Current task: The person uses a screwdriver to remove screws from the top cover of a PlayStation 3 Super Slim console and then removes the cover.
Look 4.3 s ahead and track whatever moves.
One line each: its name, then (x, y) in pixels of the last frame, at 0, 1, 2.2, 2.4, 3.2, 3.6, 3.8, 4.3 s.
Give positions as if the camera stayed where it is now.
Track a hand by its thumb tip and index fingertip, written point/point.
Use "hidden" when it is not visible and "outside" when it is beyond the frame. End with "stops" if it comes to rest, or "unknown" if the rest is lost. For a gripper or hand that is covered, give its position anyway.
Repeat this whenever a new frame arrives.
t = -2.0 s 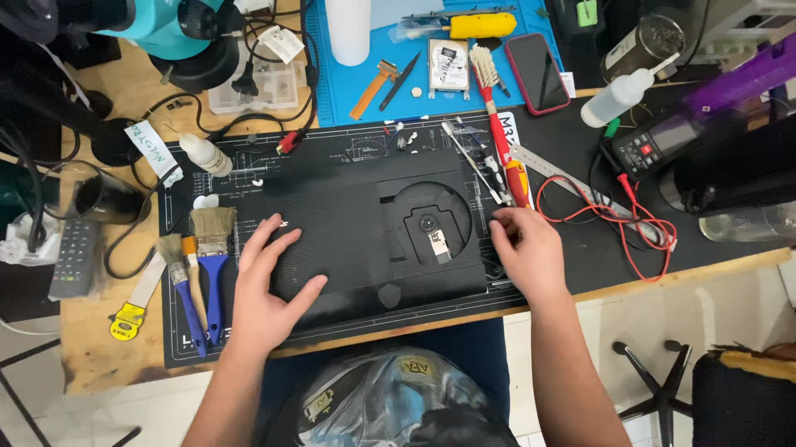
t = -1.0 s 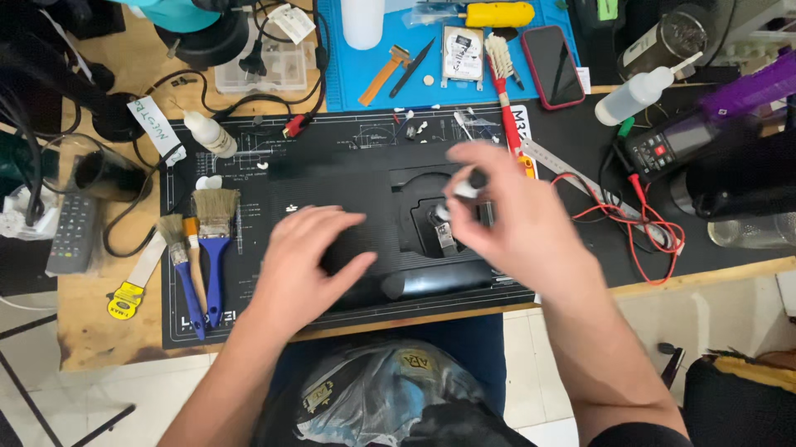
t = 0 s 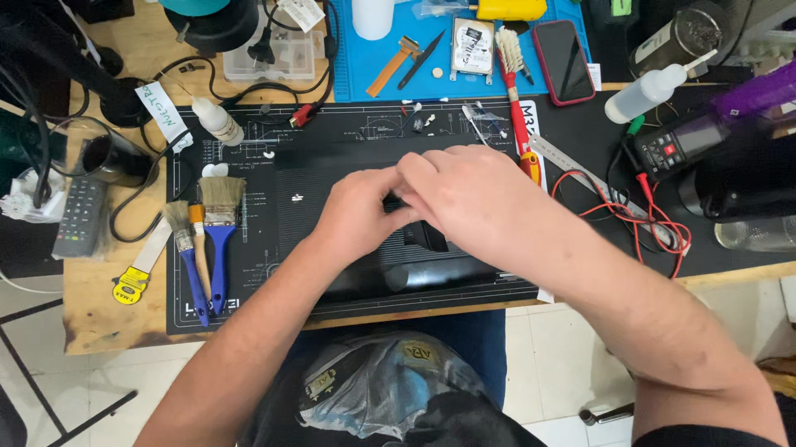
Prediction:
black and silver precision screwdriver: hidden hidden (423, 201) (424, 201) (463, 178) (512, 161) (517, 162) (490, 177)
left hand: (419, 211)/(413, 197) (429, 208)/(427, 197) (402, 225)/(409, 204) (401, 225)/(411, 206) (416, 220)/(413, 210) (415, 205)/(410, 205) (414, 191)/(412, 192) (409, 182)/(426, 177)
right hand: (406, 196)/(412, 185) (422, 201)/(431, 189) (429, 209)/(423, 182) (451, 208)/(417, 188) (465, 185)/(457, 172) (506, 163)/(504, 146) (509, 163)/(509, 146) (493, 164)/(488, 149)

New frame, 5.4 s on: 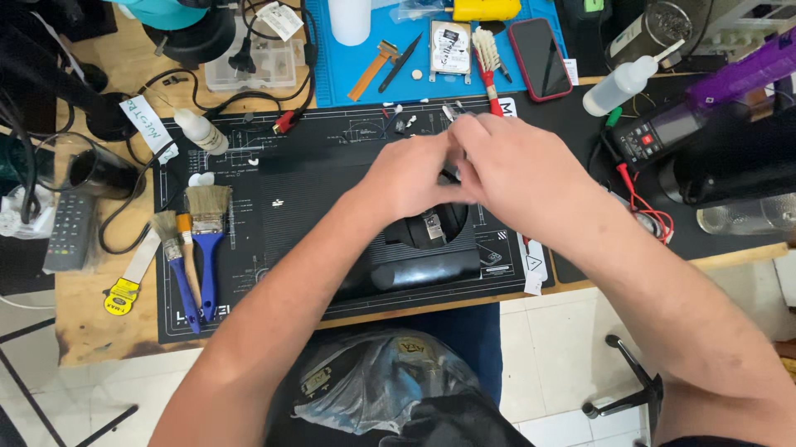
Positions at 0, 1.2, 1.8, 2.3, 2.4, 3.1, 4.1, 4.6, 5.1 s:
black and silver precision screwdriver: hidden (464, 174) (465, 173) (481, 156) (480, 159) (525, 168) (506, 221) (507, 242) (503, 274)
left hand: (480, 194)/(462, 167) (428, 179)/(437, 176) (433, 183)/(438, 184) (432, 188)/(437, 183) (433, 188)/(439, 183) (367, 127)/(367, 141) (342, 71)/(354, 68) (329, 55)/(349, 40) (352, 252)/(369, 224)
right hand: (470, 161)/(463, 147) (469, 163)/(479, 152) (460, 159)/(489, 152) (456, 168)/(479, 142) (475, 168)/(475, 150) (527, 171)/(552, 146) (547, 203)/(531, 210) (559, 206)/(534, 229) (554, 220)/(535, 235)

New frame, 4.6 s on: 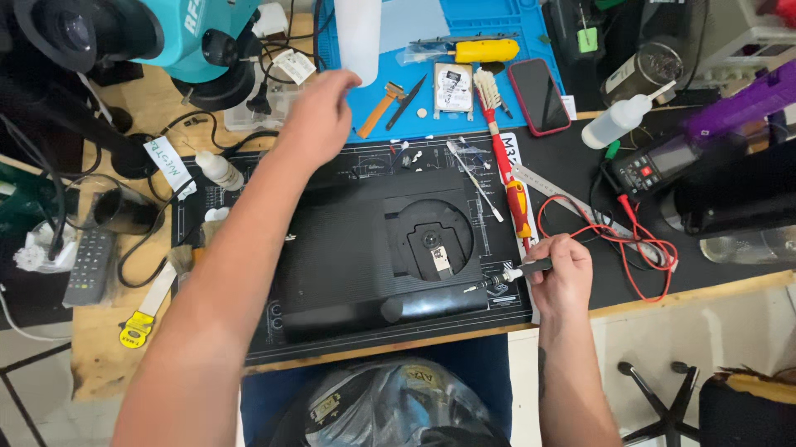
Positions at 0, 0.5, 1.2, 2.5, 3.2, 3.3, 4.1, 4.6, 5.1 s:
black PlayStation 3 console: (381, 256) (381, 256) (381, 256) (381, 256) (379, 256) (380, 257) (379, 255) (359, 266) (356, 268)
black and silver precision screwdriver: (514, 273) (510, 307) (516, 253) (485, 262) stops
left hand: (341, 98)/(359, 84) (363, 285)/(379, 258) (335, 295)/(319, 259) (303, 299)/(307, 271) (319, 313)/(272, 259) (319, 313)/(273, 260) (318, 301)/(274, 259) (268, 275)/(253, 246) (404, 349)/(414, 298)
right hand: (563, 237)/(539, 259) (559, 250)/(541, 265) (526, 263)/(526, 262) (470, 307)/(490, 282) (456, 308)/(483, 255) (454, 308)/(482, 255) (452, 301)/(481, 252) (436, 341)/(454, 284) (470, 288)/(472, 266)

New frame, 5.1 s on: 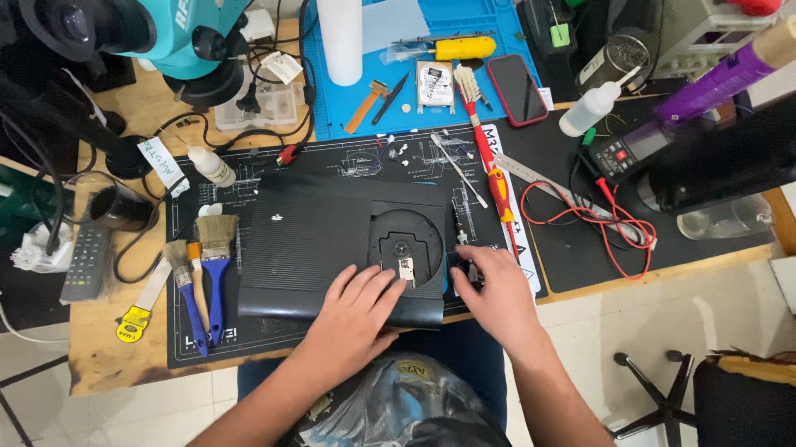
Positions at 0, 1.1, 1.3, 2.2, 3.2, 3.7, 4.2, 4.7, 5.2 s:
black PlayStation 3 console: (345, 252) (313, 245) (338, 243) (384, 197) (372, 205) (363, 201) (364, 197) stops
red and yellow screwdriver: (502, 204) (502, 204) (502, 204) (502, 204) (636, 210) (429, 197) (432, 192) (389, 175) (380, 159)
silver metal hard drive caddy: hidden (394, 253) (403, 252) (380, 202) (367, 214) (368, 209) (368, 202) (352, 194) (364, 197)
small blue screw: hidden hidden (398, 242) (377, 191) (366, 204) (367, 199) (321, 205) stops
left hand: (395, 334)/(403, 282) (335, 310)/(325, 274) (343, 304)/(319, 262) (352, 233)/(318, 180) (335, 241)/(312, 187) (336, 238)/(314, 182) (334, 230)/(311, 175) (329, 221)/(307, 166) (329, 225)/(307, 169)
right hand: (457, 272)/(458, 252) (395, 204)/(389, 173) (416, 199)/(425, 158) (552, 174)/(577, 138) (556, 221)/(784, 134) (406, 212)/(487, 142) (408, 202)/(492, 130) (334, 223)/(476, 148) (353, 173)/(491, 142)

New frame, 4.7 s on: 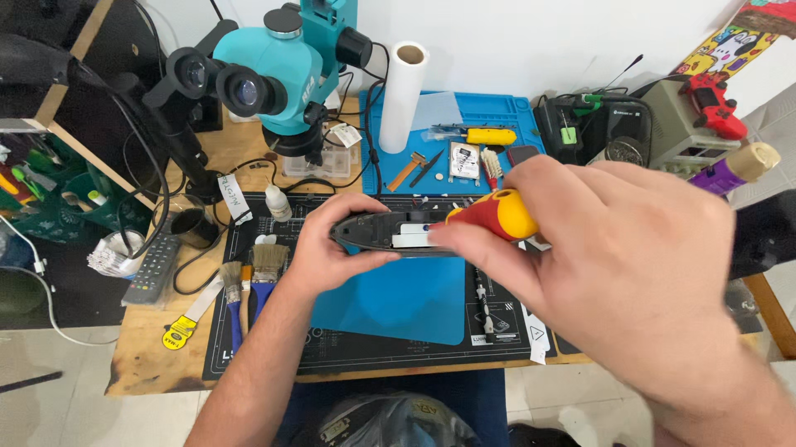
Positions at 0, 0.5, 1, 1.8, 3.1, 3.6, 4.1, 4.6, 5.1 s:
black PlayStation 3 console: (423, 233) (423, 235) (421, 225) (423, 223) (422, 222) (422, 222) (421, 221) (422, 220) (426, 217)
red and yellow screwdriver: (491, 216) (485, 206) (452, 214) (450, 209) (451, 197) (446, 201) (453, 209) (479, 202) (640, 207)
silver metal hard drive caddy: (415, 237) (424, 240) (421, 229) (423, 226) (418, 226) (420, 225) (416, 223) (422, 222) (426, 219)
small blue screw: (427, 227) (425, 232) (425, 222) (426, 219) hidden (424, 213) (426, 211) (428, 210) hidden
left hand: (394, 256)/(383, 212) (394, 259)/(383, 213) (393, 248)/(382, 203) (396, 245)/(383, 203) stops
right hand: (434, 247)/(537, 208) (448, 215)/(548, 205) (428, 251)/(459, 190) (468, 210)/(434, 200) (431, 210)/(480, 193) (457, 197)/(445, 178) (464, 227)/(442, 202) (464, 202)/(477, 197) (620, 208)/(667, 199)

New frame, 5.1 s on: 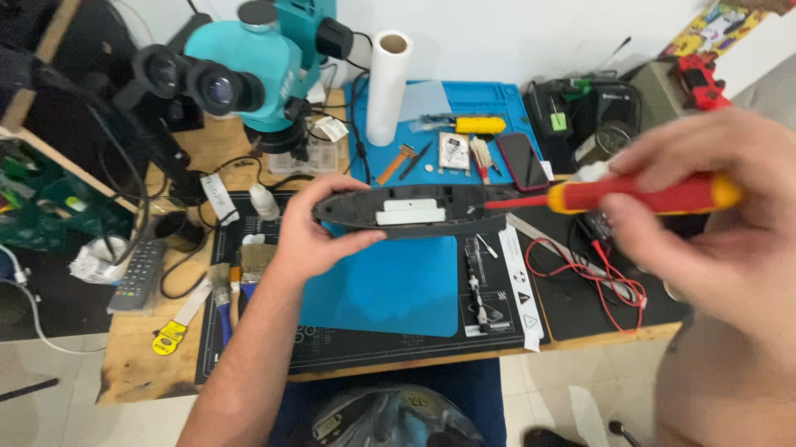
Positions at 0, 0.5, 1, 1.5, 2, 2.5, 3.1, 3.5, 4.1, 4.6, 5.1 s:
black PlayStation 3 console: (410, 210) (407, 210) (407, 213) (412, 215) (419, 222) (416, 236) (412, 238) (412, 238) (408, 231) (411, 224) (417, 244)
red and yellow screwdriver: (622, 195) (557, 254) (519, 263) (519, 270) (519, 287) stops
silver metal hard drive caddy: (410, 212) (403, 212) (404, 215) (409, 220) (411, 226) (414, 238) (407, 243) (411, 245) (422, 239) (462, 222) (579, 214)
left hand: (382, 235)/(365, 192) (377, 228)/(358, 186) (378, 232)/(357, 190) (379, 237)/(364, 197) (383, 246)/(368, 202) (383, 259)/(371, 215) (381, 261)/(369, 215) (383, 260)/(371, 220) (380, 253)/(369, 211) (380, 247)/(367, 203) (385, 270)/(372, 227)
right hand: (604, 196)/(650, 185) (560, 253)/(570, 250) (513, 270)/(520, 263) (476, 260)/(481, 243) (418, 298)/(437, 214) (440, 269)/(439, 232) (409, 271)/(443, 237) (413, 256)/(444, 242) (424, 254)/(460, 235) (463, 250)/(484, 202) (584, 231)/(607, 204)

